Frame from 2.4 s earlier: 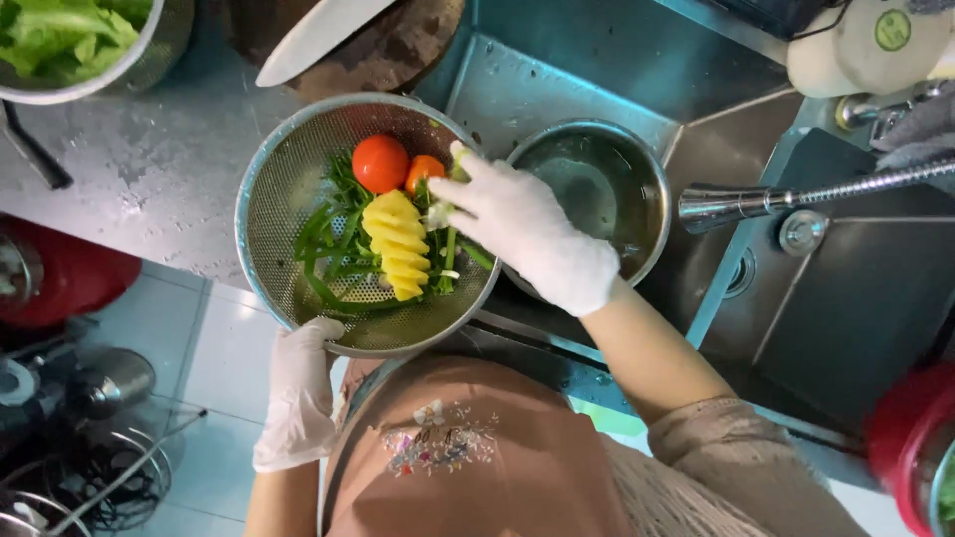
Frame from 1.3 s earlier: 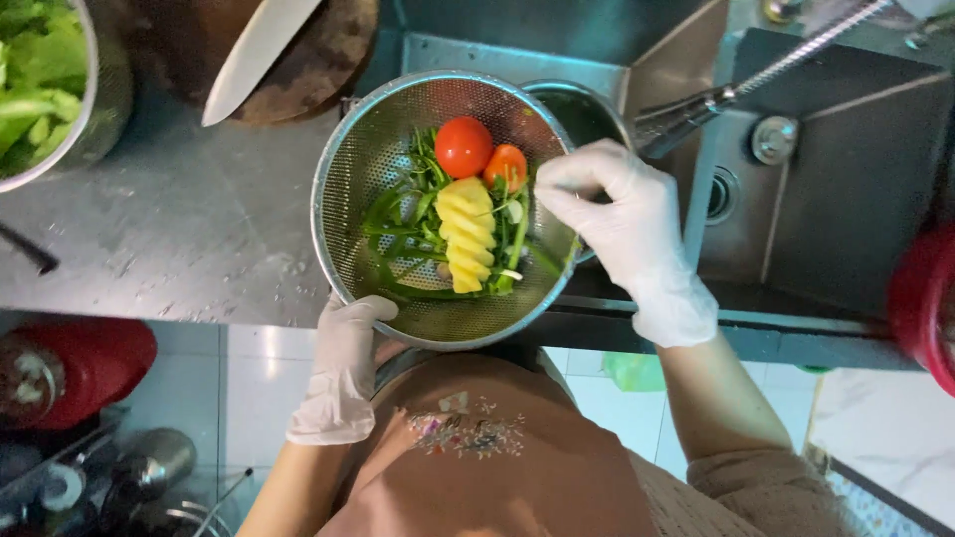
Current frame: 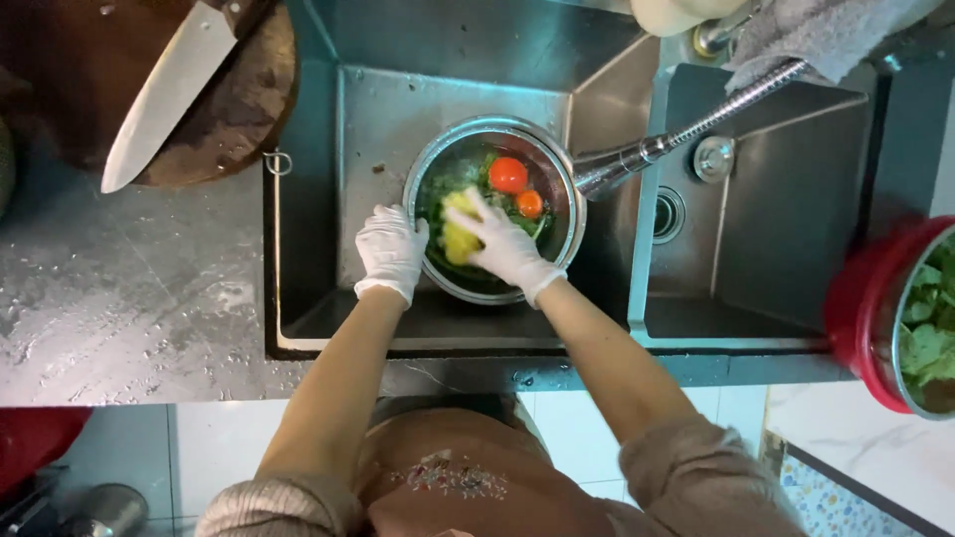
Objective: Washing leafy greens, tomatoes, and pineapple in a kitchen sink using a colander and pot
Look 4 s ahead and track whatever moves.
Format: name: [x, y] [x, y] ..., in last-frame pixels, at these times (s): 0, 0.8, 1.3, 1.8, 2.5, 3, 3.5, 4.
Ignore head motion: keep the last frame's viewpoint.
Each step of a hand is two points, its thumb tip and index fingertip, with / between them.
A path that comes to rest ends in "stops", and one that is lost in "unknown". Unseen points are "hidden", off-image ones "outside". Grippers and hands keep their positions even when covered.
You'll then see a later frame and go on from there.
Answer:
steel mesh colander with tomatoes, pineapple and herbs: [494, 210] [453, 232] [526, 234] outside [946, 330] stops
steel mesh colander: outside outside outside outside outside outside outside [397, 241]
bunch of green lettuce leaves: outside outside outside outside outside outside outside [353, 241]
peeled yellow pineapple piece: [461, 227] [445, 250] [487, 269] outside outside hidden hidden hidden
bunch of green onions and herbs: [485, 224] [488, 250] [584, 292] outside outside hidden hidden hidden
left hand: [421, 224]/[398, 224] [380, 259]/[363, 239] [388, 301]/[393, 278] [444, 311]/[452, 274] [379, 316]/[385, 284] outside/[19, 277] [17, 303]/[26, 295] [341, 339]/[304, 272]
right hand: [467, 262]/[447, 226] [572, 280]/[585, 255] [629, 366]/[624, 341] outside outside [519, 264]/[518, 250] [417, 308]/[423, 263] [332, 302]/[364, 156]

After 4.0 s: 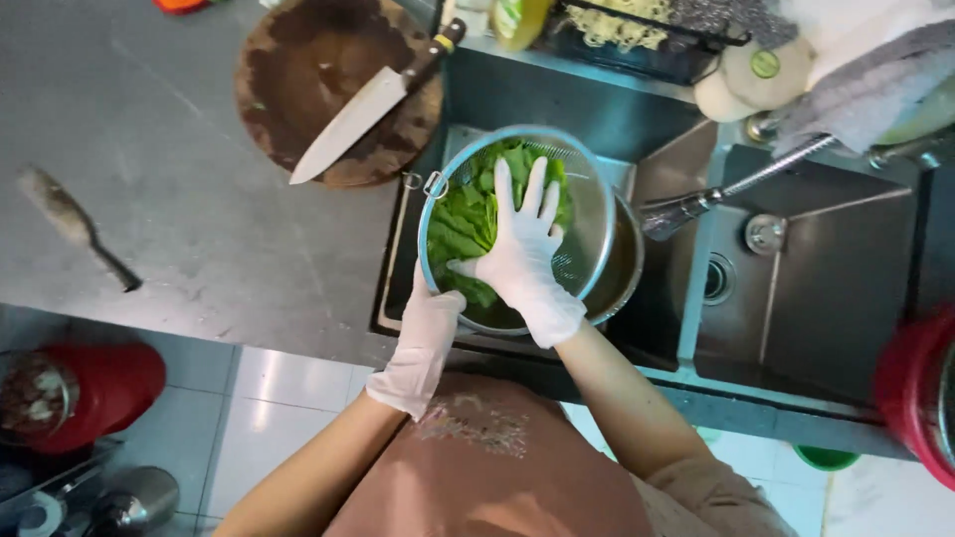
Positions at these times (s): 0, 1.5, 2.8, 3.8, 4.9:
steel mesh colander: [516, 228] [520, 217] [561, 239] [478, 183] [458, 224]
bunch of green lettuce leaves: [489, 221] [566, 247] hidden [559, 244] [569, 247]
left hand: [455, 303]/[432, 252] [472, 277]/[434, 223] [502, 271]/[483, 253] [414, 242]/[380, 203] [407, 284]/[368, 252]
right hand: [453, 274]/[500, 168] [531, 255]/[522, 235] [616, 232]/[624, 235] [541, 282]/[538, 247] [513, 261]/[530, 232]

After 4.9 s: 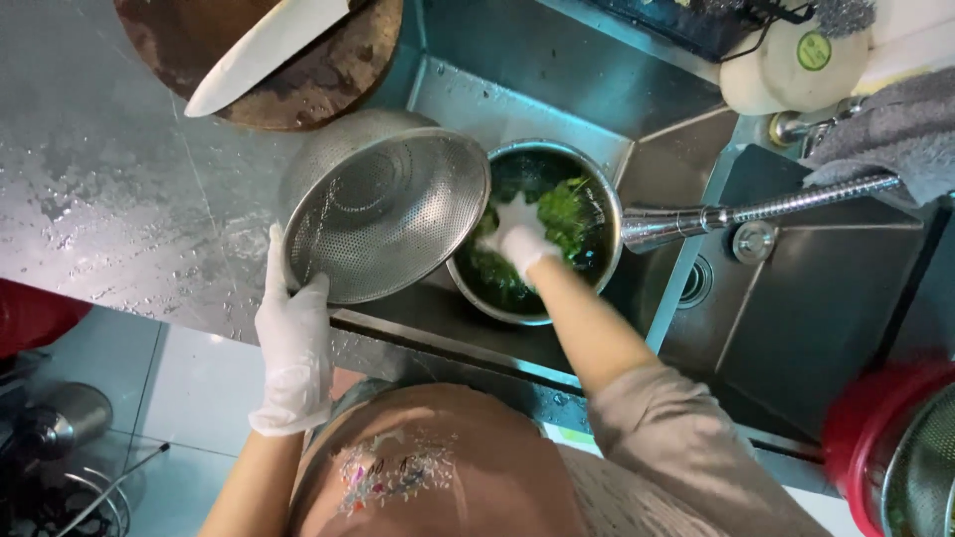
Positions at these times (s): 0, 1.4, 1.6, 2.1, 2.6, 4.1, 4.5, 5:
steel mesh colander: [385, 209] [405, 206] [402, 205] [402, 196] [389, 199] [421, 203] [414, 218] [367, 212]
bunch of green lettuce leaves: [537, 231] [537, 258] [530, 254] [563, 224] [514, 246] [520, 220] [416, 223] [379, 221]
left hand: [317, 272]/[269, 223] [337, 272]/[292, 225] [336, 272]/[288, 224] [333, 268]/[286, 218] [325, 271]/[273, 223] [369, 266]/[325, 218] [376, 301]/[356, 275] [338, 312]/[316, 294]
right hand: [473, 236]/[499, 202] [483, 271]/[513, 222] [523, 259]/[533, 246] [570, 216]/[598, 201] [511, 272]/[529, 243] [509, 255]/[533, 200] [546, 230]/[532, 221] [491, 212]/[523, 182]

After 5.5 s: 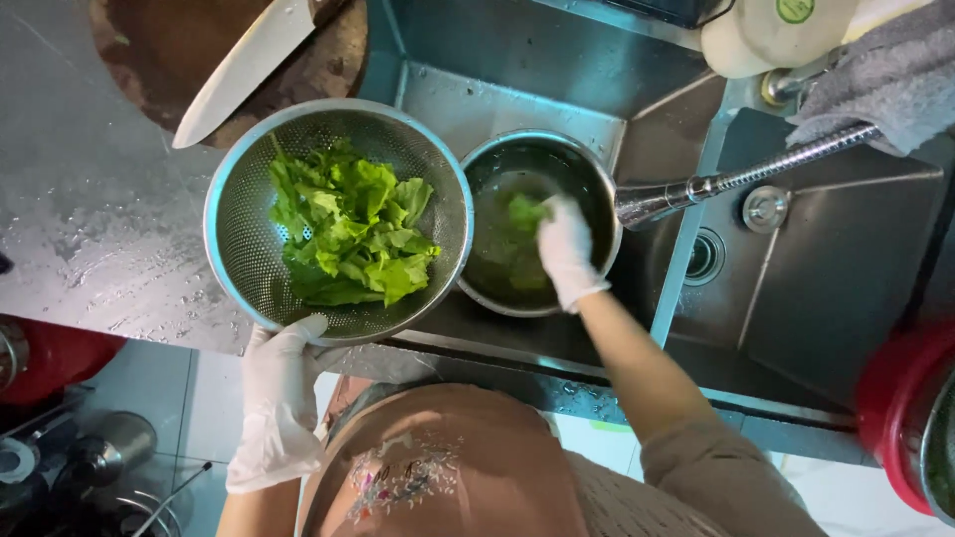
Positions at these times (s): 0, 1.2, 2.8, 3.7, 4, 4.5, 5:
steel mesh colander: [339, 222] [402, 226] [346, 232] [337, 218] [355, 210] [236, 201] [227, 211]
stainless steel pot: [534, 222] [534, 222] [534, 222] [534, 222] [534, 222] [526, 206] [493, 212]
bunch of green lettuce leaves: [352, 224] [382, 224] [354, 237] [339, 222] [359, 213] [269, 209] [261, 219]
left hand: [322, 324]/[300, 314] [370, 315]/[348, 294] [333, 334]/[316, 315] [320, 313]/[301, 300] [334, 305]/[314, 289] [254, 337]/[226, 331] [249, 344]/[219, 335]
right hand: [547, 225]/[537, 210] [403, 281]/[409, 206] [543, 169]/[556, 153] [507, 179]/[517, 154] [489, 239]/[491, 221] [511, 296]/[503, 292] [503, 257]/[505, 246]

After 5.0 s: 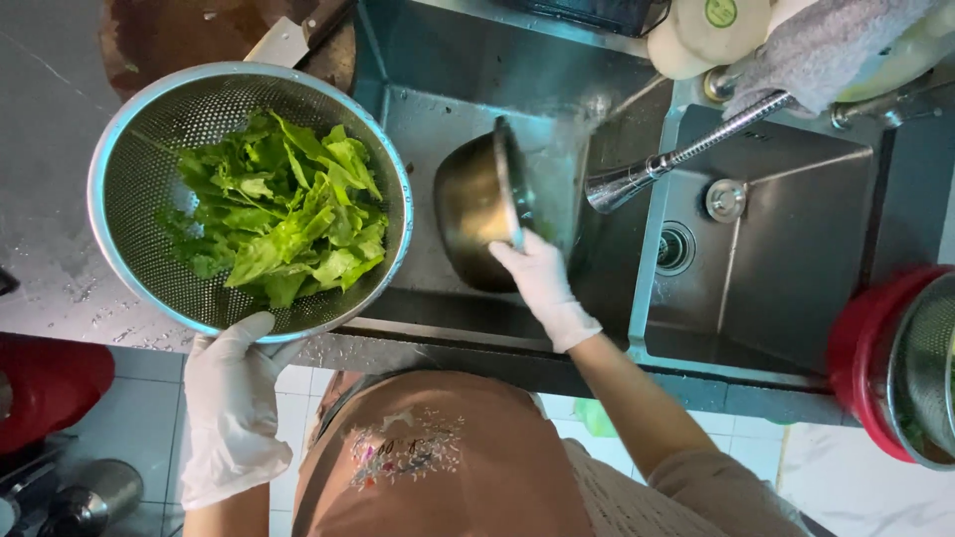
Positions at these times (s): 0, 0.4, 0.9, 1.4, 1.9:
steel mesh colander: [249, 201] [225, 200] [202, 199] [56, 155] [144, 4]
stainless steel pot: [485, 206] [484, 211] [463, 203] [510, 207] [513, 206]
bunch of green lettuce leaves: [279, 209] [264, 204] [246, 206] [121, 167] [186, 26]
left hand: [270, 323]/[241, 317] [253, 325]/[225, 315] [237, 325]/[206, 307] [158, 329]/[130, 292] [198, 144]/[173, 110]
right hand: [496, 246]/[497, 239] [532, 229]/[527, 221] [495, 260]/[496, 250] [482, 293]/[485, 269] [627, 231]/[622, 217]

